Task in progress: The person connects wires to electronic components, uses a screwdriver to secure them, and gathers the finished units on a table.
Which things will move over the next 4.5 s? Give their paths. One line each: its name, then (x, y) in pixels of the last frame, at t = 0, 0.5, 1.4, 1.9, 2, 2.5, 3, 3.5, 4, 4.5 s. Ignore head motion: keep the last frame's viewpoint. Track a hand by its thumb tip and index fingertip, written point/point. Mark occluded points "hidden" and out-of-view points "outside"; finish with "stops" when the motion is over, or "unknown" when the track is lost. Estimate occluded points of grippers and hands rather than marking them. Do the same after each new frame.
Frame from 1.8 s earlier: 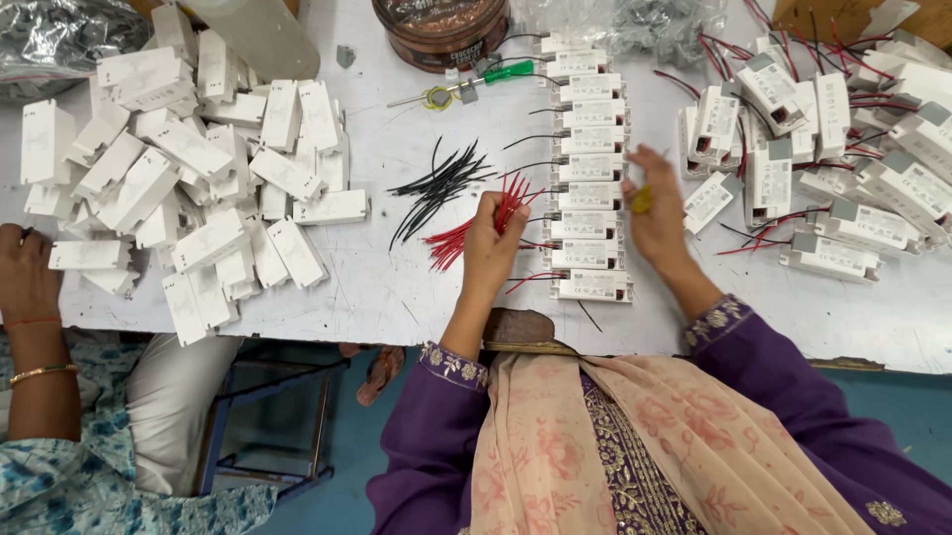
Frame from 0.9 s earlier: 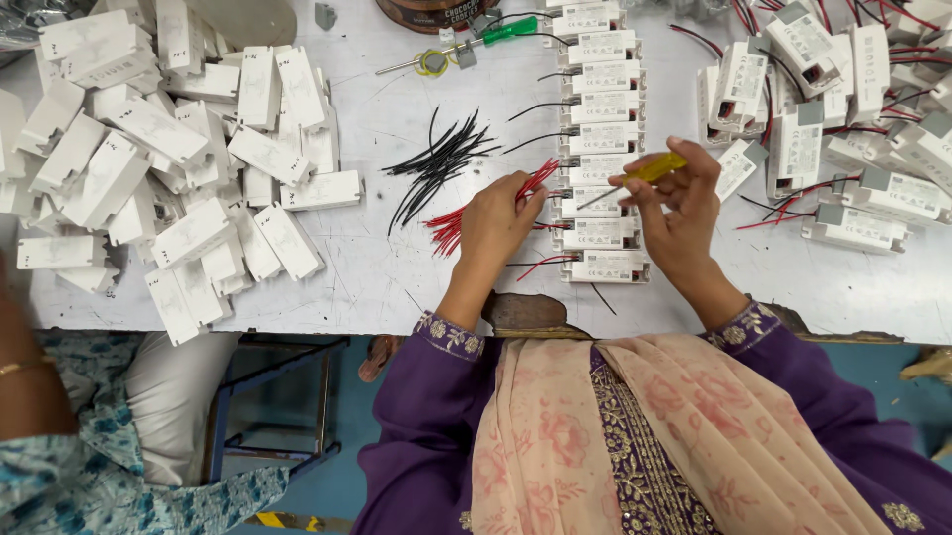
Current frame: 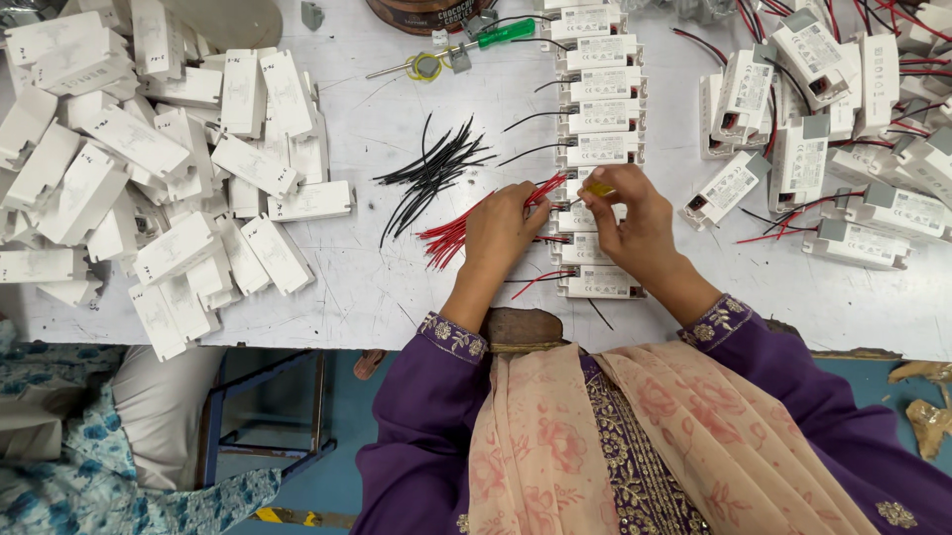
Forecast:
yellow-handled screwdriver: (592, 189) (591, 196) (620, 147) (619, 147) (621, 146) (632, 140) (610, 151) (621, 141) (614, 147) (610, 148)
small bunch of red wires: (543, 189) (546, 190) (549, 151) (539, 148) (538, 148) (539, 147) (540, 146) (542, 158) (548, 158) (551, 160)
left hand: (547, 203)/(534, 202) (551, 207)/(534, 201) (554, 165)/(542, 157) (547, 155)/(538, 146) (548, 156)/(539, 144) (548, 162)/(546, 152) (561, 158)/(552, 156) (550, 172)/(537, 171) stops
right hand: (587, 194)/(600, 168) (582, 197)/(598, 176) (614, 149)/(642, 117) (613, 149)/(639, 117) (614, 148)/(640, 117) (622, 145)/(652, 112) (604, 152)/(625, 111) (614, 143)/(640, 109) (607, 152)/(629, 118) (601, 152)/(619, 120)

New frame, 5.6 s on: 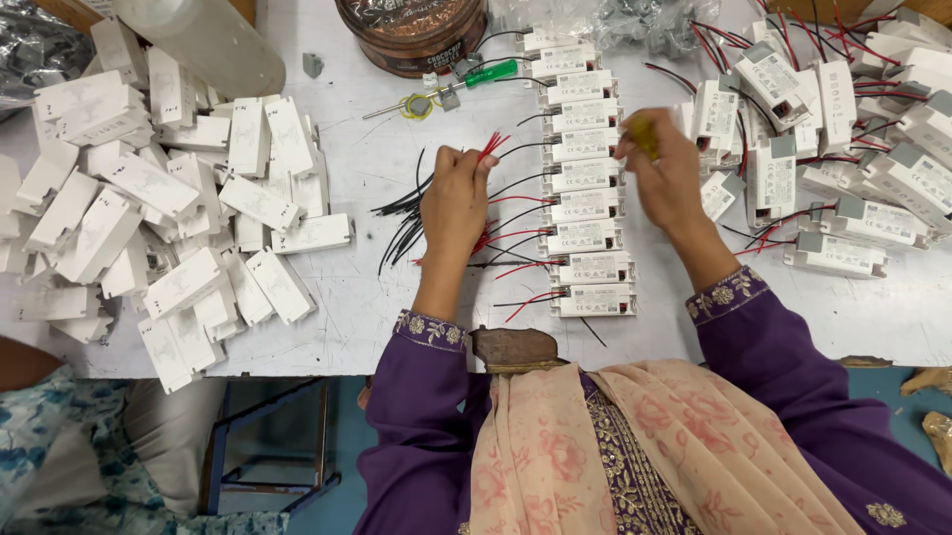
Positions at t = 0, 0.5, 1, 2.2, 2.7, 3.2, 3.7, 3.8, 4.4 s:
yellow-handled screwdriver: (641, 137) (585, 202) (626, 149) (588, 157) (584, 158) (585, 161) (655, 113) (686, 68) (557, 52)
small bunch of red wires: (486, 150) (517, 162) (533, 173) (536, 174) (539, 174) (539, 177) (521, 174) (496, 170) (617, 294)
white LED driver: (595, 300) (602, 314) (599, 319) (599, 319) (599, 319) (599, 319) (599, 319) (599, 319) (614, 320)
white LED driver: (592, 269) (596, 282) (596, 287) (596, 287) (596, 287) (596, 287) (596, 287) (596, 287) (617, 286)
white LED driver: (585, 207) (575, 223) (589, 222) stops
white LED driver: (585, 175) (574, 192) (583, 191) stops
left hand: (488, 160)/(486, 167) (522, 175)/(516, 170) (537, 186)/(524, 182) (541, 189)/(529, 184) (544, 186)/(529, 184) (545, 191)/(531, 189) (521, 177)/(521, 187) (497, 173)/(498, 182) (620, 343)/(608, 299)
right hand: (632, 148)/(626, 126) (588, 212)/(574, 180) (620, 149)/(641, 118) (571, 161)/(589, 127) (570, 162)/(590, 131) (572, 164)/(590, 134) (651, 98)/(673, 69) (658, 83)/(668, 64) (549, 62)/(542, 24)

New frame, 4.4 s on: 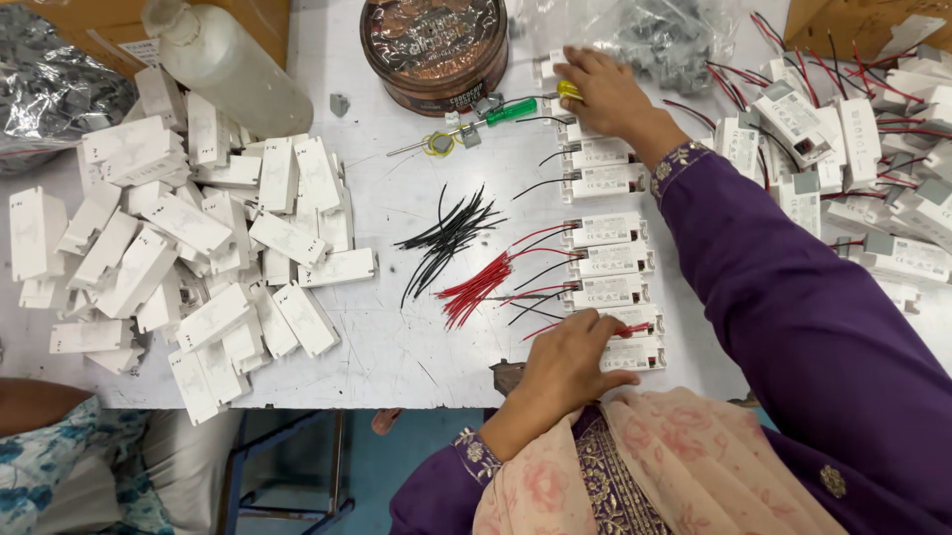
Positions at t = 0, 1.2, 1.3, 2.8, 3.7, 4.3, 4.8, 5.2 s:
yellow-handled screwdriver: (570, 92) (709, 143) (700, 168) (619, 166) (612, 170) (606, 177) (642, 141) (623, 128)
small bunch of red wires: (631, 330) (580, 236) (571, 214) (558, 195) (557, 195) (560, 193) (532, 183) (549, 154)
white LED driver: (564, 106) (591, 118) stops
white LED driver: (556, 77) (584, 94) stops
left hand: (634, 379)/(622, 335) (578, 243)/(585, 239) (576, 217)/(575, 216) (559, 203)/(551, 193) (558, 208)/(549, 191) (561, 203)/(554, 195) (532, 183)/(535, 191) (553, 165)/(548, 165)
right hand: (562, 102)/(556, 66) (740, 115)/(704, 143) (718, 148)/(698, 176) (611, 168)/(631, 141) (600, 175)/(623, 147) (592, 178)/(613, 154) (633, 136)/(666, 107) (615, 125)/(641, 98)

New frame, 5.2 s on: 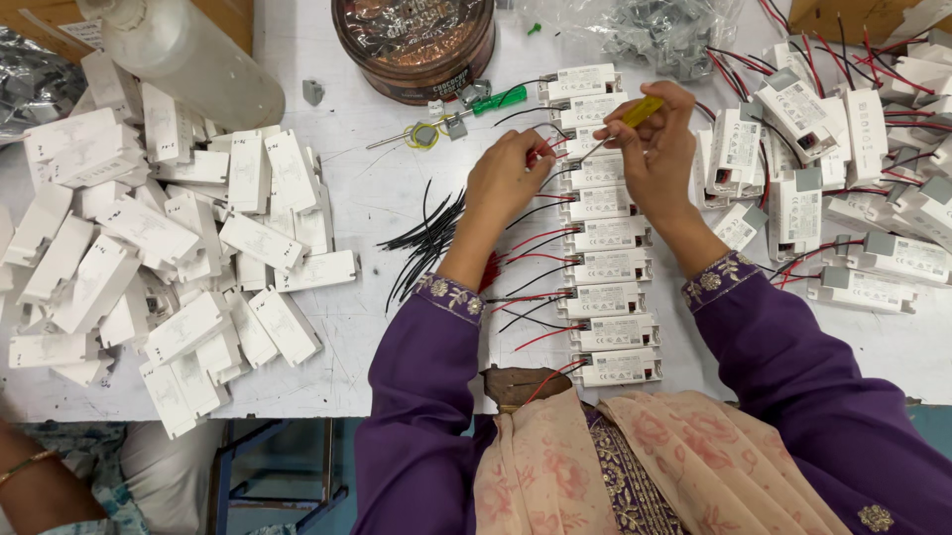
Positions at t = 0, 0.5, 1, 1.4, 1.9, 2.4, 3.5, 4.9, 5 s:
yellow-handled screwdriver: (625, 123) (619, 126) (617, 128) (621, 124) (629, 89) (617, 90) (614, 100) (616, 48) (614, 46)
small bunch of red wires: (544, 149) (543, 160) (549, 159) (546, 159) (553, 79) (543, 117) (551, 118) (558, 97) (558, 96)
left hand: (549, 161)/(543, 159) (552, 167)/(544, 164) (557, 167)/(547, 165) (558, 164)/(545, 168) (550, 81)/(550, 85) (547, 135)/(539, 133) (556, 136)/(543, 135) (556, 99)/(552, 98) (555, 100)/(551, 99)
right hand: (615, 120)/(645, 92) (609, 125)/(635, 98) (606, 130)/(631, 100) (610, 124)/(638, 96) (619, 81)/(653, 49) (607, 90)/(633, 56) (601, 99)/(631, 71) (605, 46)/(633, 10) (603, 46)/(631, 9)

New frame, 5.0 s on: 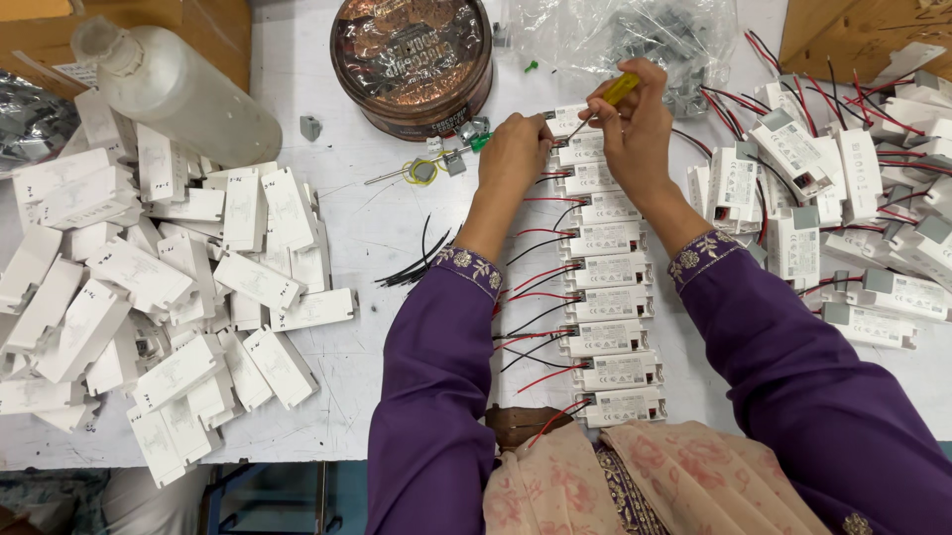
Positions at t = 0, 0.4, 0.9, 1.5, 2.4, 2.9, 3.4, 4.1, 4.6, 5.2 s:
yellow-handled screwdriver: (605, 98) (605, 102) (597, 109) (650, 111) (662, 126) (603, 78) (597, 72) (589, 75) (585, 74) (674, 163)
single red wire: hidden hidden hidden hidden (457, 286) (538, 112) (542, 119) (544, 116) (544, 116) (511, 102)
left hand: (547, 142)/(544, 141) (545, 142)/(542, 139) (547, 144)/(544, 142) (470, 248)/(461, 246) (455, 287)/(457, 288) (531, 112)/(522, 113) (536, 113)/(527, 111) (536, 116)/(525, 116) (537, 114)/(526, 115) (464, 153)/(455, 145)
right hand: (594, 97)/(621, 65) (593, 99)/(618, 69) (582, 109)/(606, 79) (645, 108)/(699, 79) (663, 135)/(712, 101) (588, 79)/(621, 46) (582, 75)/(608, 41) (573, 74)/(592, 43) (572, 75)/(590, 44) (662, 177)/(673, 138)

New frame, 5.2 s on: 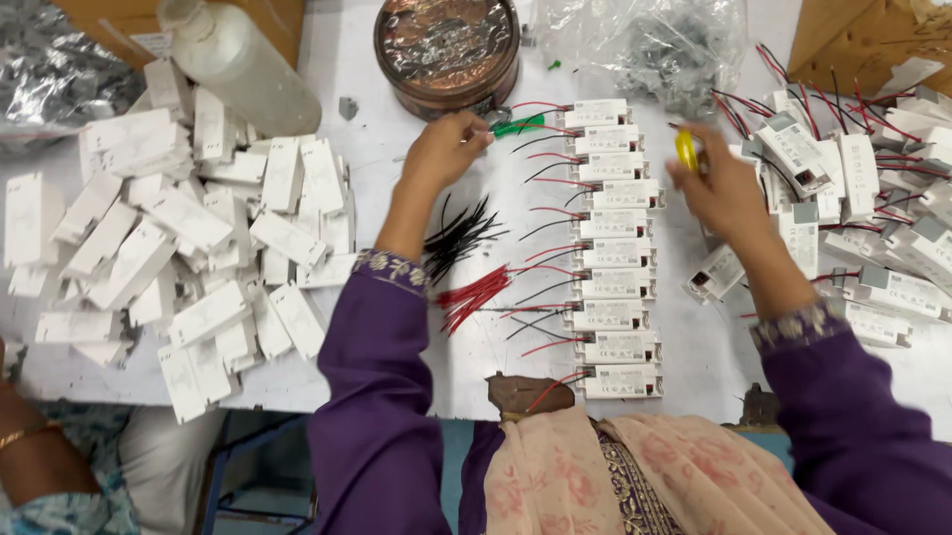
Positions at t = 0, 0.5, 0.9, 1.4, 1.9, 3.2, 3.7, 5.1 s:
yellow-handled screwdriver: (687, 160) (670, 197) (670, 197) (670, 197) (670, 197) (670, 197) (670, 197) hidden
clear plastic bag of grey parts: (647, 48) (647, 48) (647, 48) outside outside outside (705, 11) (724, 86)
left hand: (490, 137)/(483, 131) (481, 146)/(476, 141) outside outside outside (648, 50)/(658, 7) (703, 78)/(711, 27) (715, 139)/(710, 89)
right hand: (674, 166)/(686, 131) (666, 283)/(668, 265) (689, 360)/(694, 363) (682, 346)/(690, 355) (686, 350)/(697, 361) (677, 356)/(687, 368) (677, 358)/(687, 371) (691, 352)/(697, 361)

